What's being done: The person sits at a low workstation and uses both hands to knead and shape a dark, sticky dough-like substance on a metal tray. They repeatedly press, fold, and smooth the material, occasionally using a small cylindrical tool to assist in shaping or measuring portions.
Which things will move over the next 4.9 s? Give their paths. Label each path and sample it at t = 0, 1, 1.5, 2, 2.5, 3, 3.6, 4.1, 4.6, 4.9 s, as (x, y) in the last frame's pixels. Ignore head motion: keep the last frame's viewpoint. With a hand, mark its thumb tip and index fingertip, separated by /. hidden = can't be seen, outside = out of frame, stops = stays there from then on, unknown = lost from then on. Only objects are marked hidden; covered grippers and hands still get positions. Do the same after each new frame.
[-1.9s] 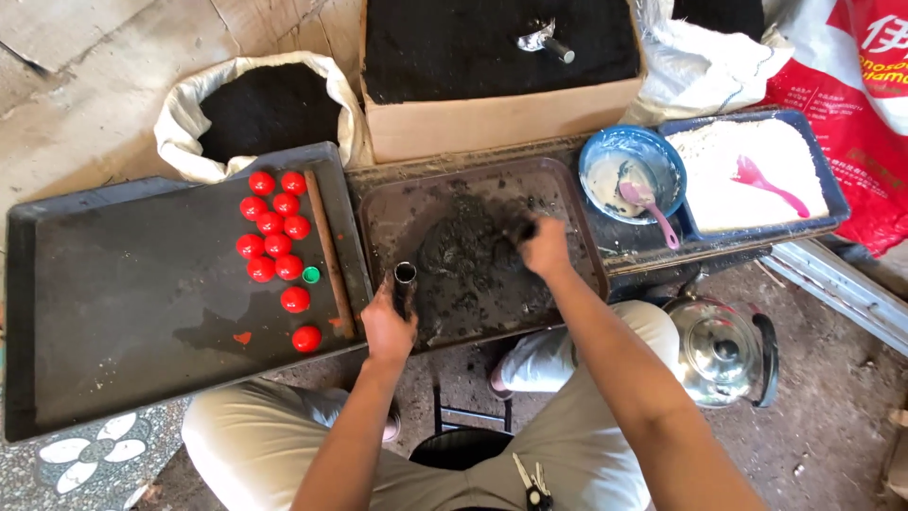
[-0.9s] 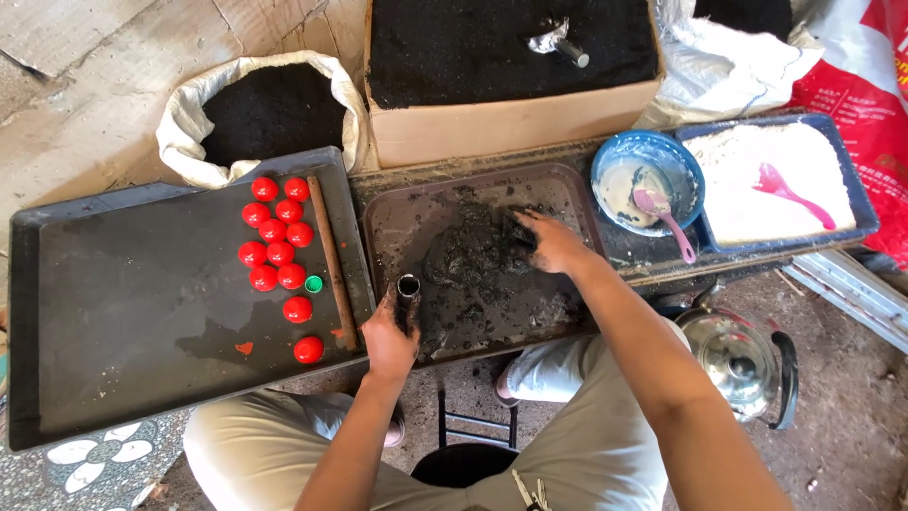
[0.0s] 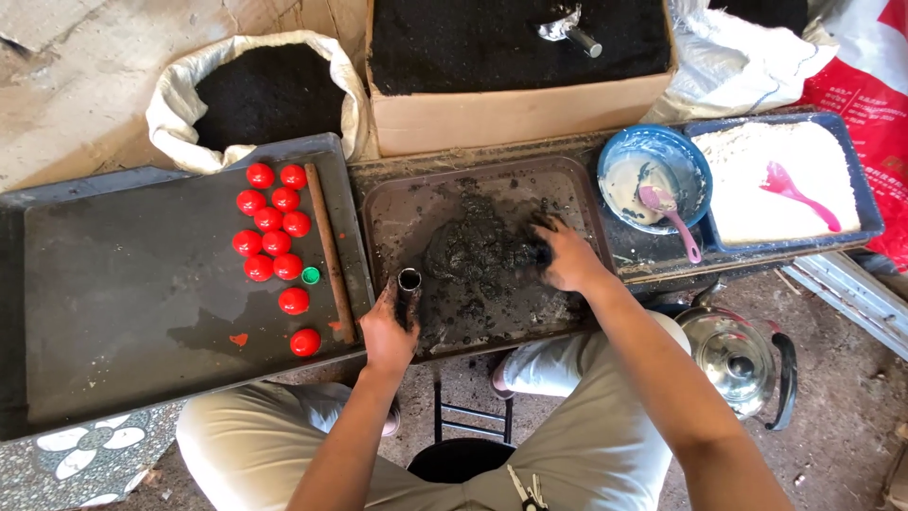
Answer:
lump of dark sticky dough: (536, 251) (536, 237) (532, 282) (512, 278) (522, 258) (508, 244) (520, 239) (520, 255) (504, 240) (509, 232)
right hand: (521, 276)/(524, 223) (531, 245)/(534, 239) (523, 304)/(539, 258) (526, 297)/(509, 275) (536, 273)/(512, 262) (496, 254)/(499, 256) (508, 208)/(516, 220) (511, 224)/(509, 232) (496, 235)/(508, 228) (516, 236)/(520, 240)

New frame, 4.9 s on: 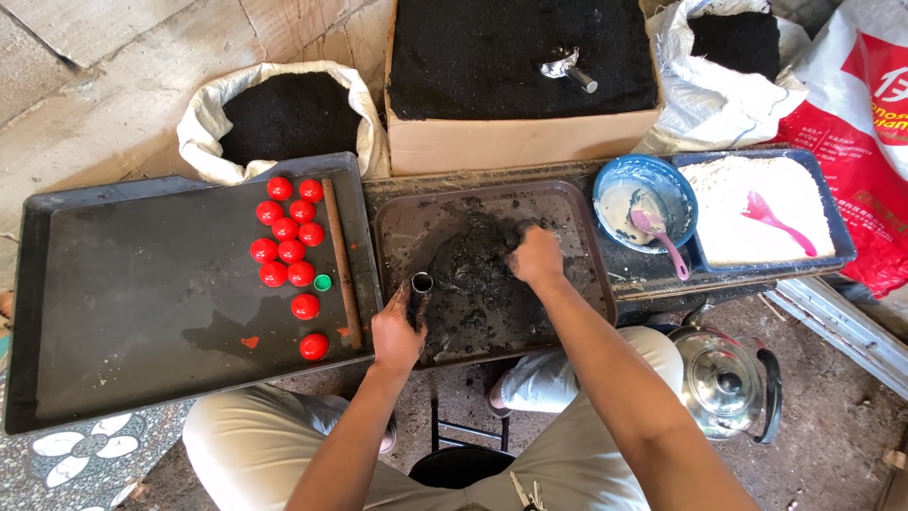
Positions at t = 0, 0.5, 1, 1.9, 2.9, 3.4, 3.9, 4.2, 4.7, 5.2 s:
lump of dark sticky dough: (512, 247) (526, 261) (521, 269) (493, 254) (507, 249) (508, 253) (513, 260) (508, 266) (500, 256) (508, 268)
right hand: (519, 251)/(522, 254) (525, 262)/(522, 246) (516, 252)/(520, 248) (497, 265)/(499, 248) (506, 245)/(518, 259) (479, 254)/(486, 254) (511, 248)/(505, 254) (485, 277)/(482, 271) (485, 246)/(491, 255) (485, 258)/(493, 260)

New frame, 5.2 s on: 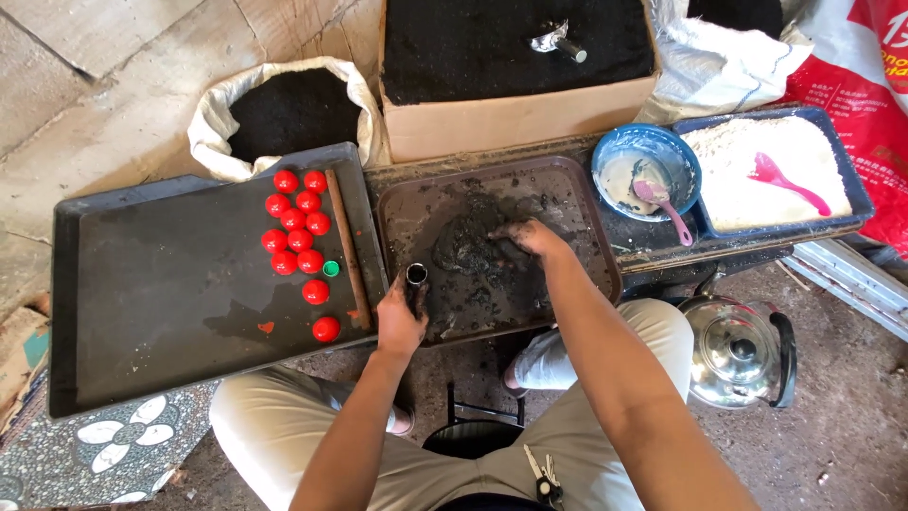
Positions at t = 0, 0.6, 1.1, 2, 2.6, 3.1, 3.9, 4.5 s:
lump of dark sticky dough: (509, 243) (521, 242) (509, 238) (506, 232) (525, 227) (529, 228) (524, 233) (427, 243)
left hand: (423, 300)/(405, 267) (437, 257)/(424, 256) (409, 263)/(422, 256) (412, 263)/(422, 261) (436, 268)/(427, 264) (432, 266)/(429, 261) (436, 272)/(429, 270) (431, 266)/(427, 263)
right hand: (484, 234)/(494, 236) (494, 228)/(512, 221) (499, 235)/(510, 239) (489, 233)/(498, 232) (500, 206)/(513, 208) (528, 223)/(533, 232) (502, 226)/(511, 214) (422, 246)/(428, 218)

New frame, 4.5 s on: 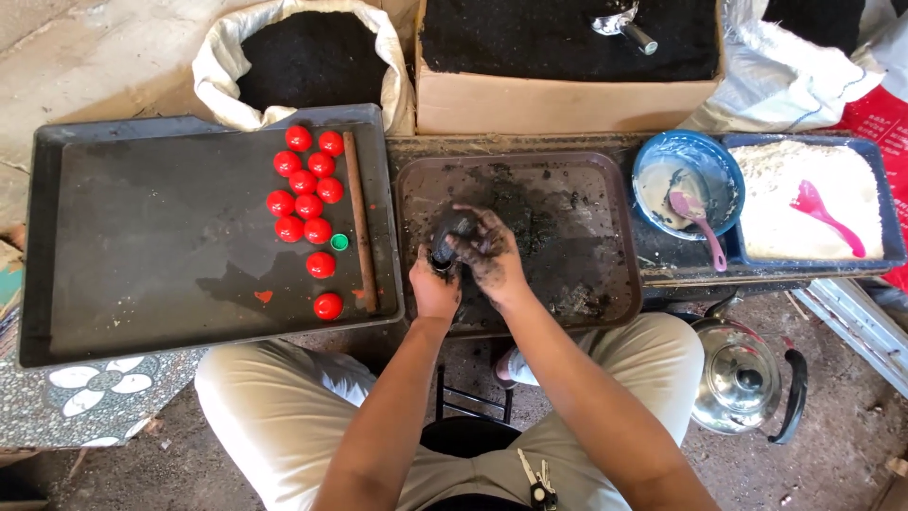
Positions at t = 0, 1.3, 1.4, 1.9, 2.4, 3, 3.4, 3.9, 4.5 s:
lump of dark sticky dough: (453, 233) (445, 259) stops
left hand: (449, 254)/(444, 250) (457, 262)/(440, 241) (457, 260)/(438, 240) (459, 260)/(441, 240) (460, 262)/(438, 244) (466, 262)/(441, 239) (459, 257)/(446, 240) stops
right hand: (447, 236)/(457, 205) (467, 257)/(448, 248) (468, 257)/(451, 248) (464, 262)/(464, 257) (465, 261)/(446, 263) (457, 262)/(450, 255) (466, 257)/(462, 258) (462, 257)/(437, 252) (459, 261)/(452, 254)

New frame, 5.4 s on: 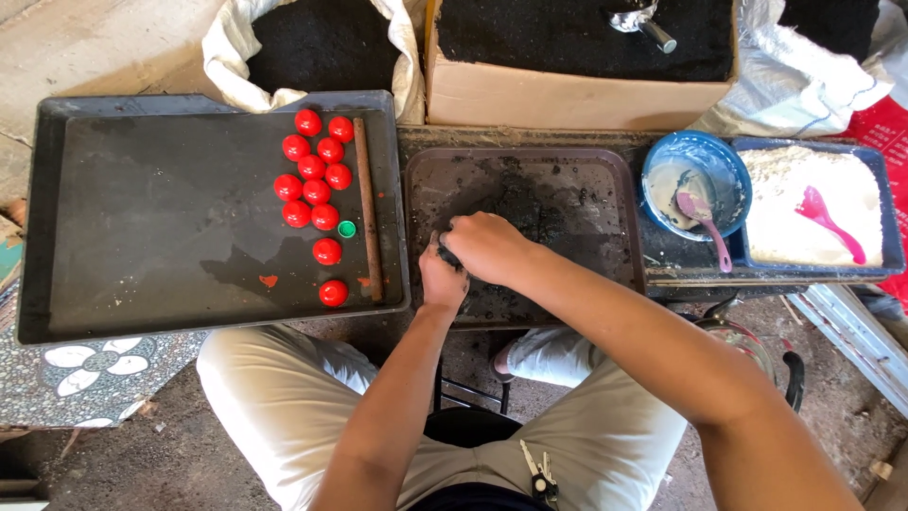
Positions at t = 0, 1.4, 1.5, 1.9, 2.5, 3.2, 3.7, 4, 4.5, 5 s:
left hand: (464, 250)/(434, 226) (464, 256)/(444, 236) (463, 255)/(441, 235) (465, 255)/(447, 235) (464, 240)/(456, 240) (459, 235)/(453, 232) (454, 239)/(457, 232) (446, 239)/(443, 225) (454, 235)/(437, 216) (462, 235)/(455, 233)
right hand: (464, 247)/(463, 251) (466, 251)/(459, 246) (476, 252)/(473, 247) (460, 246)/(456, 246) (463, 242)/(464, 235) (478, 251)/(449, 248) (472, 246)/(462, 250) (461, 253)/(452, 231) (478, 248)/(471, 248) (467, 238)/(473, 235)

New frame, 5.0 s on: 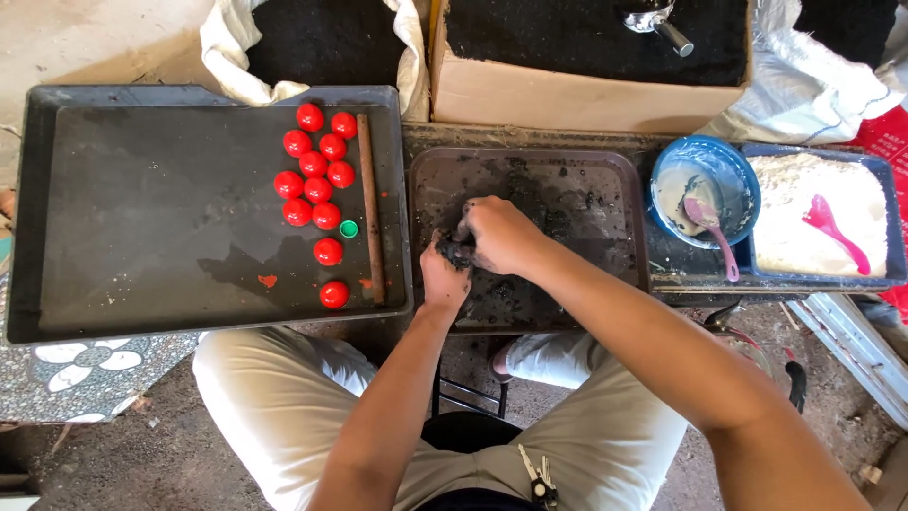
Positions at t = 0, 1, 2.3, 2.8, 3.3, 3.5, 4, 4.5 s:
left hand: (465, 239)/(458, 236) (449, 240)/(463, 239) (468, 247)/(460, 233) (431, 240)/(446, 226) (470, 247)/(458, 240) (472, 244)/(460, 240) (469, 249)/(455, 237) (444, 243)/(456, 225)
right hand: (471, 244)/(477, 241) (466, 258)/(454, 253) (465, 250)/(460, 239) (472, 249)/(466, 243) (470, 243)/(471, 246) (469, 238)/(472, 242) (473, 257)/(463, 248) (479, 268)/(466, 262)

